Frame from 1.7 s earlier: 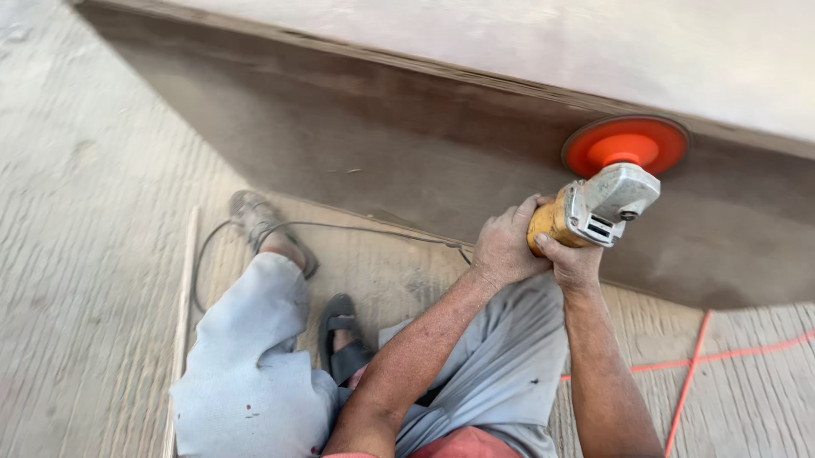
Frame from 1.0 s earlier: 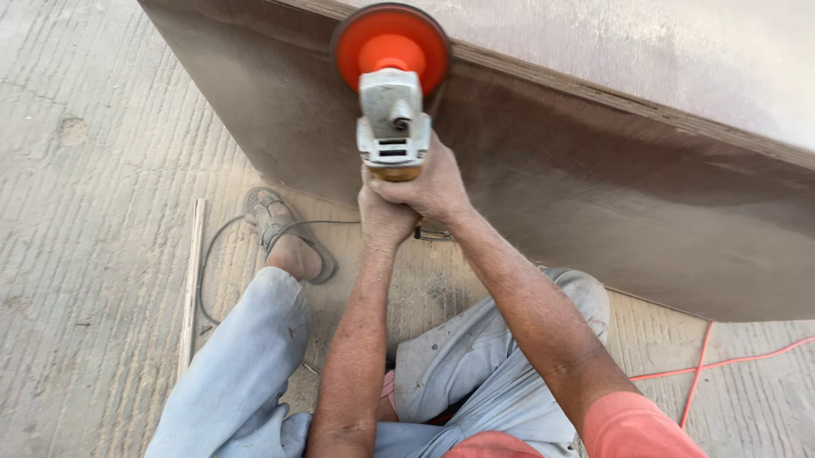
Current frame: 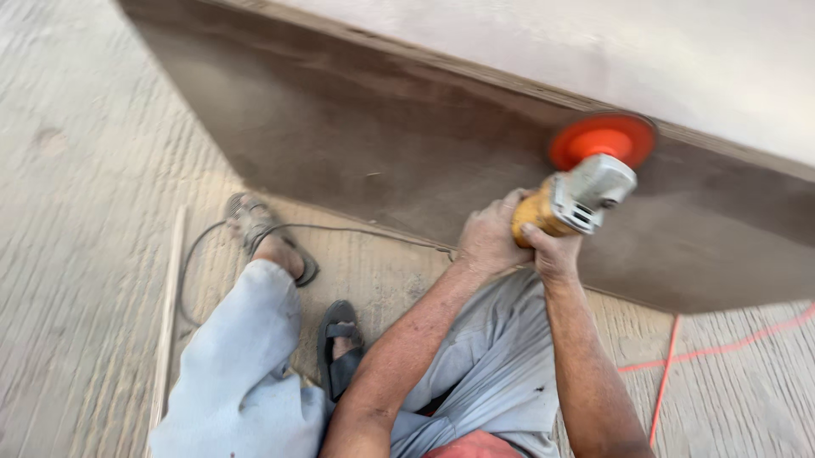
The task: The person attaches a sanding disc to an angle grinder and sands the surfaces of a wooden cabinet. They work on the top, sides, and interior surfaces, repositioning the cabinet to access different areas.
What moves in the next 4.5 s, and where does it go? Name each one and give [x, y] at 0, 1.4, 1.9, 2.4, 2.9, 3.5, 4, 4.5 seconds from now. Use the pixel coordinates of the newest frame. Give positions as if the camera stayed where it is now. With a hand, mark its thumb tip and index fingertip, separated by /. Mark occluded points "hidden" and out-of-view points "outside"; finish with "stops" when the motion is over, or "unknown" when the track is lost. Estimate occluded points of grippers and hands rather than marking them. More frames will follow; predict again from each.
yellow angle grinder with orange sanding disc: [570, 204] [192, 55] [228, 68] [212, 62] [379, 138] [476, 167] [281, 95] [483, 182]
left hand: [537, 248]/[526, 190] [253, 111]/[195, 84] [287, 127]/[242, 104] [258, 106]/[223, 86] [416, 184]/[393, 159] [474, 207]/[449, 167] [340, 151]/[309, 126] [497, 226]/[477, 193]
right hand: [523, 227]/[548, 187] [180, 105]/[211, 49] [212, 124]/[243, 72] [207, 118]/[239, 70] [362, 180]/[394, 132] [436, 200]/[459, 170] [283, 149]/[312, 102] [477, 218]/[503, 176]

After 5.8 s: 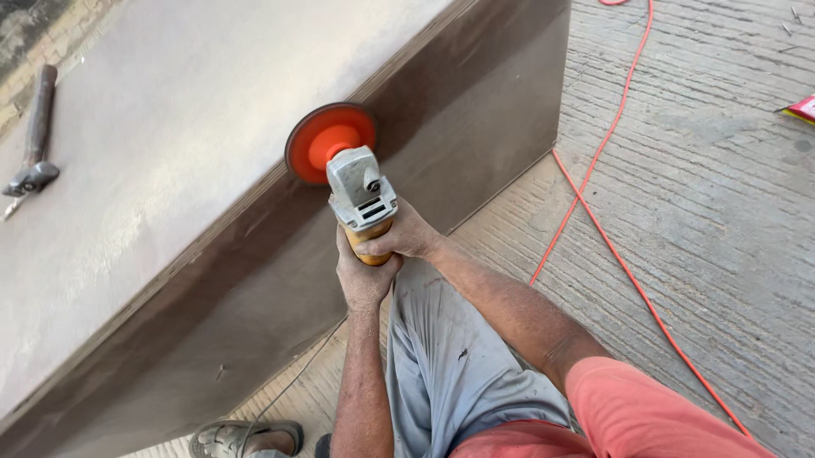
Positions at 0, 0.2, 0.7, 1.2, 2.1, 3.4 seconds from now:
yellow angle grinder with orange sanding disc: [362, 201] [414, 164] [514, 163] [529, 203] [247, 41] [246, 92]
left hand: [403, 250]/[343, 212] [438, 228]/[382, 184] [466, 257]/[444, 191] [460, 291]/[450, 253] [246, 136]/[188, 74] [245, 180]/[184, 121]
right hand: [364, 245]/[356, 198] [400, 207]/[396, 163] [528, 160]/[505, 134] [549, 204]/[522, 179] [238, 10]/[221, 30] [712, 278]/[759, 274]

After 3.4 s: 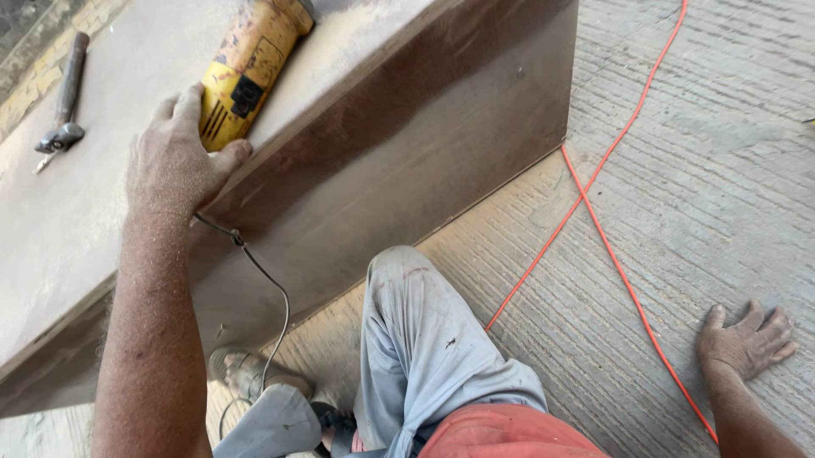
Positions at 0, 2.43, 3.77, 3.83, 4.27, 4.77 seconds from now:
yellow angle grinder with orange sanding disc: [252, 64] hidden [268, 44] stops
left hand: [247, 150]/[192, 88] [371, 158]/[379, 124] [426, 210]/[440, 175] [428, 212]/[441, 178] [441, 78]/[440, 49] outside
right hand: [714, 288]/[765, 288] [629, 310]/[657, 316] [517, 58]/[529, 43] [519, 58]/[530, 45] [509, 23]/[522, 14] outside

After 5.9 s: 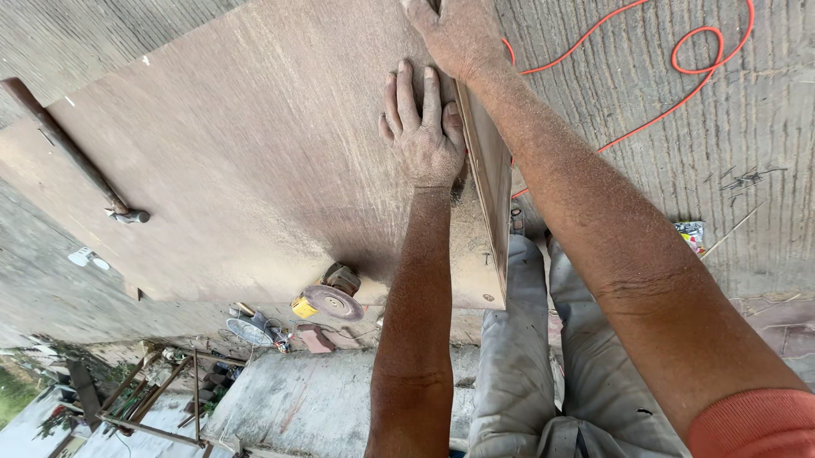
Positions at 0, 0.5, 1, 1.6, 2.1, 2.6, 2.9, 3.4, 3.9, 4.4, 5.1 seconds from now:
yellow angle grinder with orange sanding disc: [326, 295] [326, 295] [326, 295] [326, 295] [326, 295] [326, 295] [326, 295] [332, 296] [387, 341] [706, 335] [752, 219]

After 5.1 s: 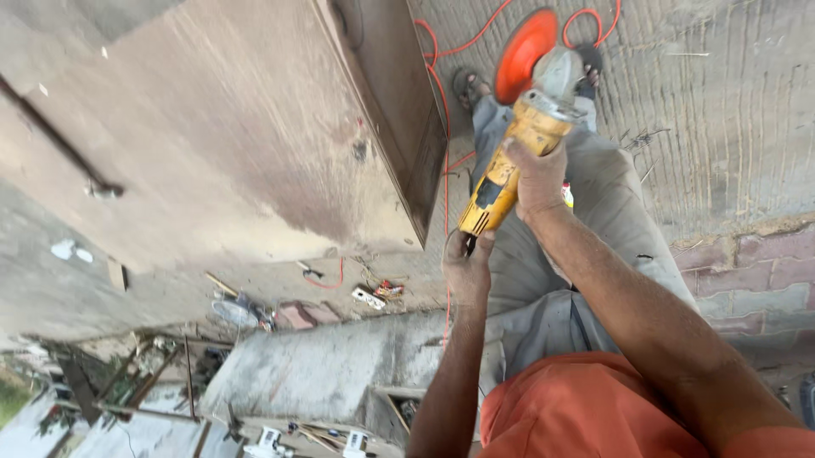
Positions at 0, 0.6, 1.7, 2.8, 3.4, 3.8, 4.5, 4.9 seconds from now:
yellow angle grinder with orange sanding disc: [522, 146] [449, 119] [343, 34] [359, 51] [361, 55] [348, 52] [371, 109] [367, 99]
left hand: [491, 233]/[477, 227] [451, 228]/[429, 219] [397, 143]/[353, 128] [410, 156]/[366, 141] [407, 162]/[365, 148] [400, 161]/[354, 148] [411, 198]/[372, 181] [411, 191]/[370, 177]
right hand: [505, 132]/[526, 105] [428, 127]/[441, 101] [329, 90]/[336, 70] [346, 106]/[346, 88] [344, 108]/[344, 91] [336, 106]/[335, 91] [352, 151]/[354, 133] [349, 142]/[350, 126]

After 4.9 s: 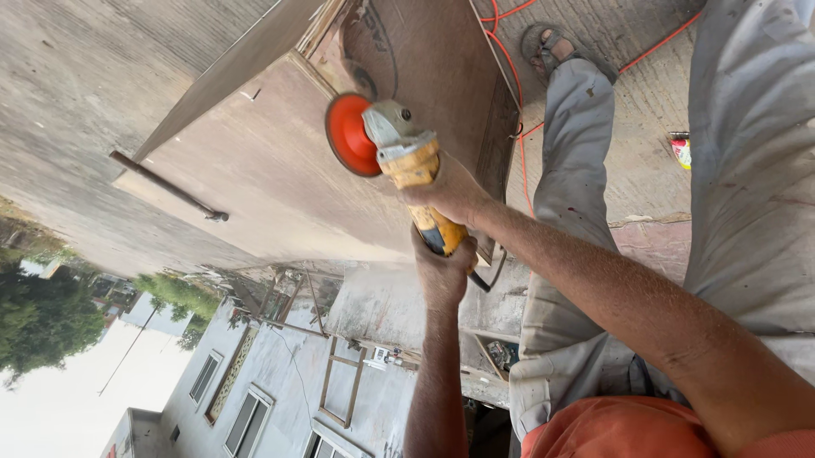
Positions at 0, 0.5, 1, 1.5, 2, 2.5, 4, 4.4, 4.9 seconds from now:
yellow angle grinder with orange sanding disc: [410, 168] [410, 171] [436, 193] [411, 174] [448, 209] [447, 210] [447, 212] [459, 221] [539, 214]
left hand: [471, 238]/[428, 215] [468, 242]/[435, 221] [484, 263]/[451, 239] [467, 249]/[429, 227] [495, 278]/[459, 251] [491, 278]/[454, 253] [491, 280]/[452, 257] [496, 289]/[458, 262] [555, 287]/[512, 246]
right hand: [400, 198]/[401, 168] [401, 203]/[402, 175] [425, 224]/[429, 196] [404, 210]/[408, 181] [437, 237]/[439, 211] [433, 236]/[435, 213] [436, 240]/[435, 216] [445, 245]/[447, 223] [524, 224]/[515, 211]

